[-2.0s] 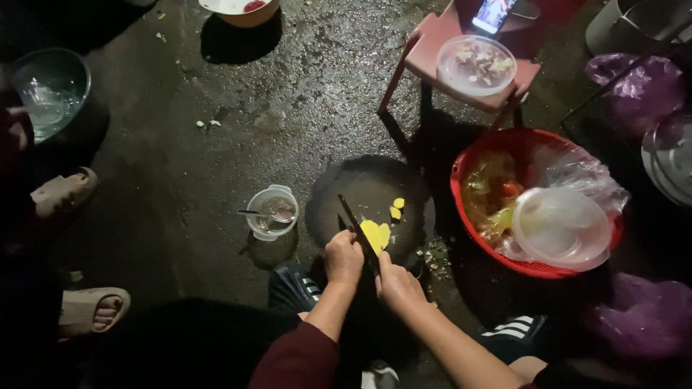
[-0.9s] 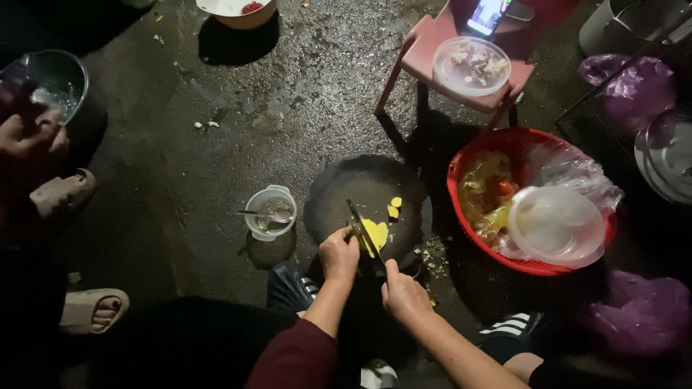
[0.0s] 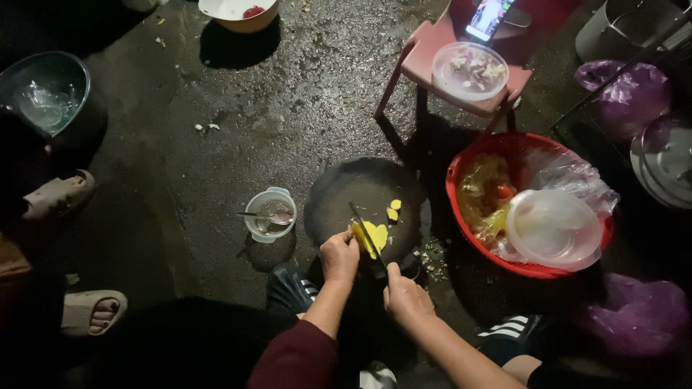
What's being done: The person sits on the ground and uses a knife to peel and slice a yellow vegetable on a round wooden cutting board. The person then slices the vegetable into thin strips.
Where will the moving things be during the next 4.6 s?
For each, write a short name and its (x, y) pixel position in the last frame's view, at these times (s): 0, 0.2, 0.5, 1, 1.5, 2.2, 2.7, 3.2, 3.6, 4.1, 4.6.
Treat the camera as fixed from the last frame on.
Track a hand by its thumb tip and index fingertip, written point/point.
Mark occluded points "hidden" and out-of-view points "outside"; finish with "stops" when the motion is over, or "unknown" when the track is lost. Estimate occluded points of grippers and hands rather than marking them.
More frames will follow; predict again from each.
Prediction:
right hand: (388, 290)/(394, 282) (391, 290)/(396, 284) (386, 293)/(392, 284) (387, 296)/(390, 286) (384, 292)/(387, 282) (380, 289)/(385, 279) (377, 286)/(382, 276) (378, 278)/(381, 262) (383, 290)/(390, 280) (384, 291)/(389, 283) (389, 289)/(393, 279)

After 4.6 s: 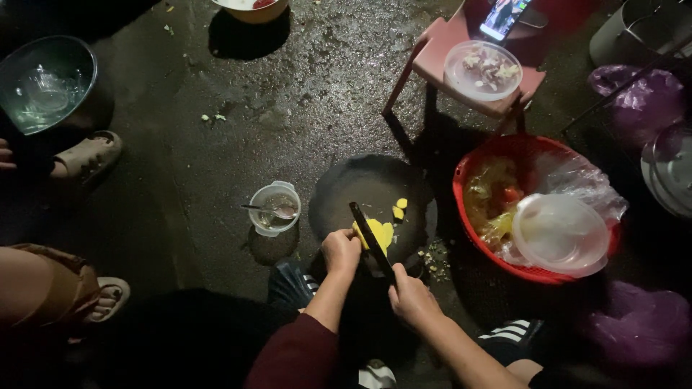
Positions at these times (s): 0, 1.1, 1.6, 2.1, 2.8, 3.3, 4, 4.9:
dark kitchen knife: (371, 239) (368, 240) (364, 239) (364, 237) (370, 234) (402, 234) (425, 257) (415, 258)
left hand: (355, 240)/(359, 233) (351, 243)/(357, 241) (349, 247)/(353, 252) (352, 246)/(356, 248) (355, 239)/(354, 236) (389, 263)/(369, 212) (384, 254)/(379, 222) (380, 223)/(372, 218)
right hand: (393, 289)/(397, 280) (388, 289)/(394, 282) (386, 287)/(393, 281) (386, 289)/(392, 281) (384, 281)/(391, 271) (412, 284)/(420, 269) (433, 306)/(446, 304) (424, 305)/(434, 300)

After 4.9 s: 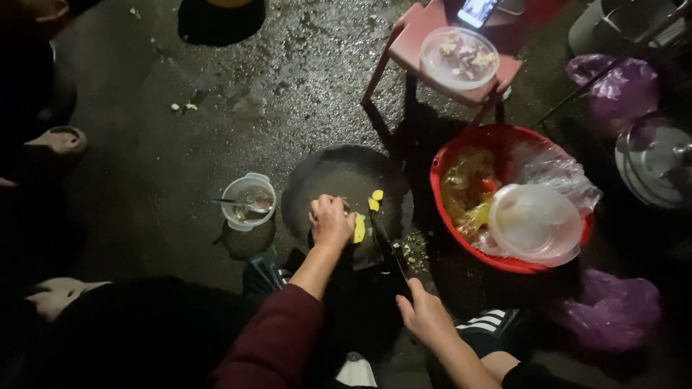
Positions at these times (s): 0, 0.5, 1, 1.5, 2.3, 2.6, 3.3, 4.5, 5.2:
dark kitchen knife: (389, 252) (385, 256) (380, 254) (379, 254) (373, 258) (373, 252) (380, 246) (378, 243) (375, 244)
sliced yellow ginger: (357, 227) (349, 228) (348, 226) (347, 226) (347, 224) (343, 224) (341, 225) (345, 227) (342, 220)
small stack of yellow ginger slices: hidden hidden (328, 223) (325, 224) (305, 225) stops
left hand: (355, 216)/(346, 211) (353, 246)/(329, 209) (331, 232)/(323, 216) (338, 233)/(319, 211) (347, 234)/(340, 210) (357, 239)/(328, 207) (353, 240)/(332, 214) (338, 223)/(336, 220) (338, 232)/(335, 207)
right hand: (398, 300)/(408, 294) (395, 303)/(408, 305) (391, 299)/(404, 297) (389, 299)/(403, 298) (383, 300)/(395, 297) (385, 296)/(395, 295) stops

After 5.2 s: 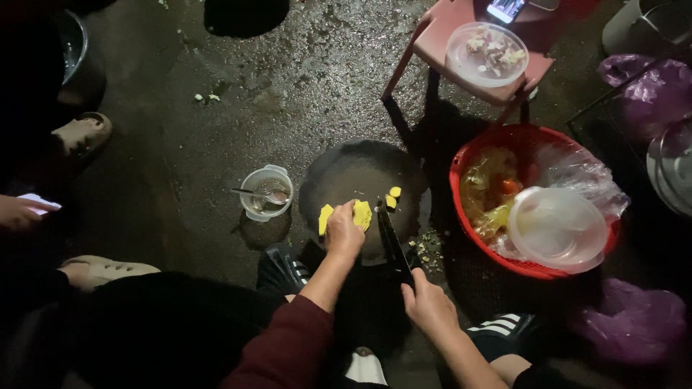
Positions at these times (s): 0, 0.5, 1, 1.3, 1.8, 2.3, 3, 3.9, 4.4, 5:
dark kitchen knife: (393, 240) (378, 245) (381, 245) (377, 243) (380, 223) (396, 222) (386, 236) (384, 240) (381, 244) (381, 246)
left hand: (356, 227)/(353, 202) (352, 225)/(341, 199) (349, 225)/(347, 198) (348, 225)/(346, 201) (376, 229)/(365, 226) (350, 218)/(348, 211) (361, 215)/(349, 205) (352, 224)/(346, 215) (359, 219)/(342, 200) (355, 225)/(346, 214)
right hand: (403, 287)/(414, 287) (391, 287)/(400, 282) (393, 284)/(403, 284) (389, 283)/(401, 281) (396, 281)/(412, 251) (405, 274)/(423, 248) (399, 273)/(405, 260) (404, 287)/(394, 277) stops

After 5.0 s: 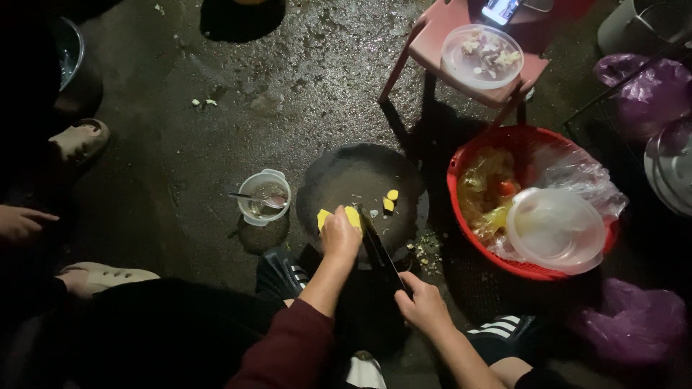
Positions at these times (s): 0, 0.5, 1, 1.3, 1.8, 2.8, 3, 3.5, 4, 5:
left hand: (353, 228)/(344, 218) (348, 230)/(348, 220) (355, 227)/(346, 202) (346, 230)/(351, 211) (351, 228)/(346, 216) (342, 231)/(346, 212) (348, 228)/(344, 225) (344, 231)/(346, 222) (356, 215)/(348, 214) (356, 228)/(354, 218)
right hand: (402, 293)/(392, 280) (401, 297)/(395, 280) (402, 295)/(395, 281) (398, 292)/(394, 268) (396, 293)/(391, 267) (398, 290)/(390, 262) (392, 295)/(384, 268) (394, 293)/(387, 266) (398, 292)/(390, 264) (389, 288)/(392, 261)

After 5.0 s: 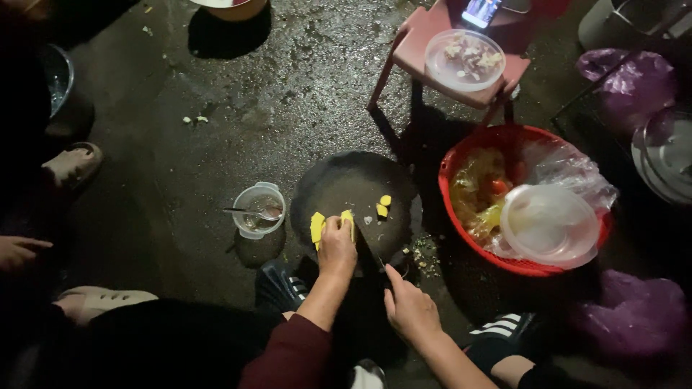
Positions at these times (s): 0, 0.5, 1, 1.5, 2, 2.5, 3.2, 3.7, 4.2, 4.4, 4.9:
dark kitchen knife: (371, 252) (371, 249) (370, 248) (368, 253) (366, 251) (360, 242) (361, 246) (356, 238) (355, 236) (357, 244) (353, 236)
left hand: (350, 236)/(348, 226) (358, 238)/(346, 218) (359, 240)/(340, 207) (347, 236)/(348, 225) (343, 239)/(346, 241) stops
right hand: (386, 294)/(388, 267) (390, 292)/(387, 266) (387, 294)/(386, 269) (386, 297)/(385, 269) (386, 300)/(385, 269) (379, 287)/(383, 276) (383, 295)/(386, 281) (379, 283)/(381, 275) (379, 281)/(382, 272) (379, 288)/(382, 276) (377, 279)/(380, 271)

